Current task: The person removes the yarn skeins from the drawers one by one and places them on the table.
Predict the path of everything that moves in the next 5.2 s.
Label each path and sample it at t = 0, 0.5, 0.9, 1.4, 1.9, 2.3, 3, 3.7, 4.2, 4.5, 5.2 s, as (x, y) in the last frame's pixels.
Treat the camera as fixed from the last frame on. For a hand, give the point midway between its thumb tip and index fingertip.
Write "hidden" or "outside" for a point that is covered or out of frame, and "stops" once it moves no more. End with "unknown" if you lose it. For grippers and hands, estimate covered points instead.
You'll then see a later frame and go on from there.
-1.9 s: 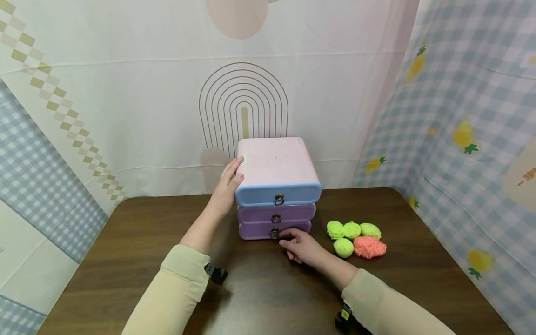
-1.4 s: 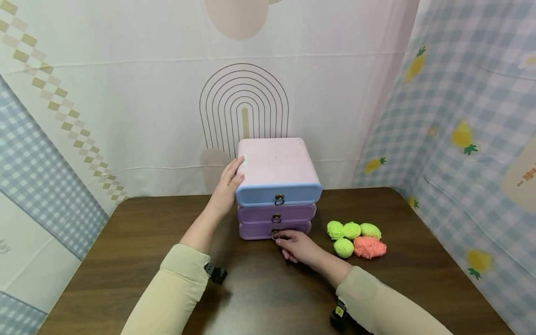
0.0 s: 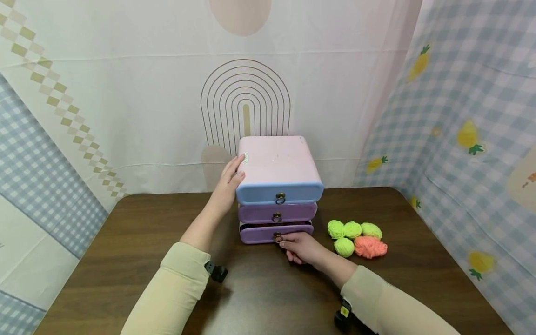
purple bottom drawer with ring pull: (276, 234) (278, 242) (279, 250) (280, 262) (281, 267) stops
peach yarn skein: hidden (289, 229) (292, 237) (294, 248) (295, 252) stops
orange yarn skein: hidden (261, 231) (261, 239) (263, 249) (263, 254) stops
right hand: (280, 242) (281, 249) (282, 258) (284, 271) (285, 278) (285, 281) (294, 279) (296, 256) (296, 242) (296, 243) (297, 251)

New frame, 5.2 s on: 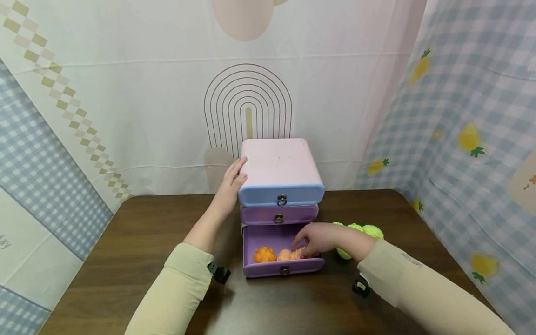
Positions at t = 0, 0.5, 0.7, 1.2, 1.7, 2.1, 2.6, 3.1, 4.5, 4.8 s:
peach yarn skein: (296, 254) (297, 254) (296, 254) (297, 254) (294, 250) (297, 242) (313, 240) (339, 252) (361, 269) (363, 267)
right hand: (299, 252) (301, 255) (302, 255) (303, 256) (300, 248) (303, 239) (320, 238) (343, 251) (367, 260) (364, 253)

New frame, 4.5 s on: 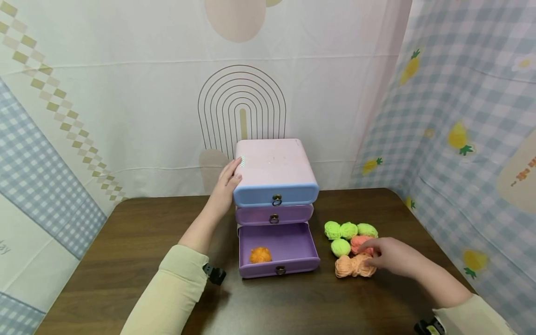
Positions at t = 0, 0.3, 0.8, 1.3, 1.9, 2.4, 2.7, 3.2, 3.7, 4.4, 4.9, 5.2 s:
orange yarn skein: (260, 256) (260, 256) (260, 256) (260, 256) (260, 256) (260, 255) (260, 255) (260, 255) (263, 254) (264, 251) (269, 247) (279, 241)
right hand: (361, 258) (358, 252) (325, 241) (274, 246) (263, 249) (260, 254) (263, 255) (263, 256) (266, 257) (267, 252) (270, 246) (281, 240)

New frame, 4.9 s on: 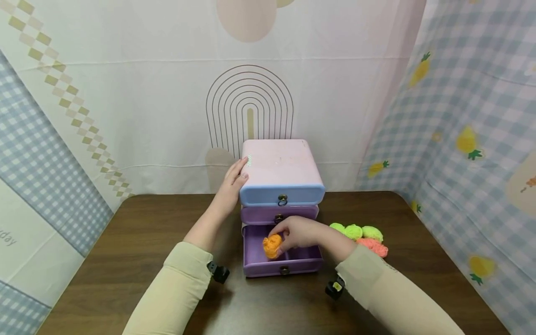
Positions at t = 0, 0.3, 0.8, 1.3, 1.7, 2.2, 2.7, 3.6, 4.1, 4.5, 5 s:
orange yarn skein: (273, 247) (284, 241) (320, 242) (368, 253) (392, 263) (395, 269) (392, 267) (389, 270) stops
right hand: (275, 246) (286, 241) (320, 240) (367, 251) (393, 260) (396, 267) (394, 262) (396, 258) (380, 257) (357, 267) (329, 280)

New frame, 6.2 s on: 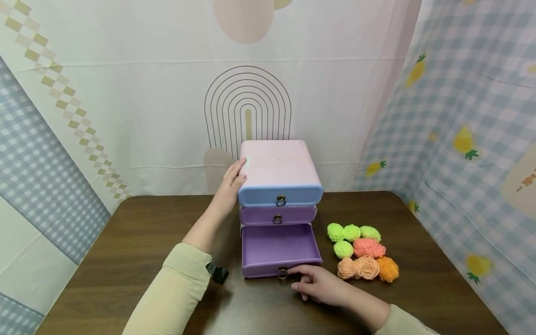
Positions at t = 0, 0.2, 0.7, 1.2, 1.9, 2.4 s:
purple bottom drawer with ring pull: (282, 269) (282, 269) (282, 268) (280, 268) (278, 243) (276, 232)
right hand: (290, 280) (288, 279) (284, 278) (284, 276) (281, 250) (281, 238)

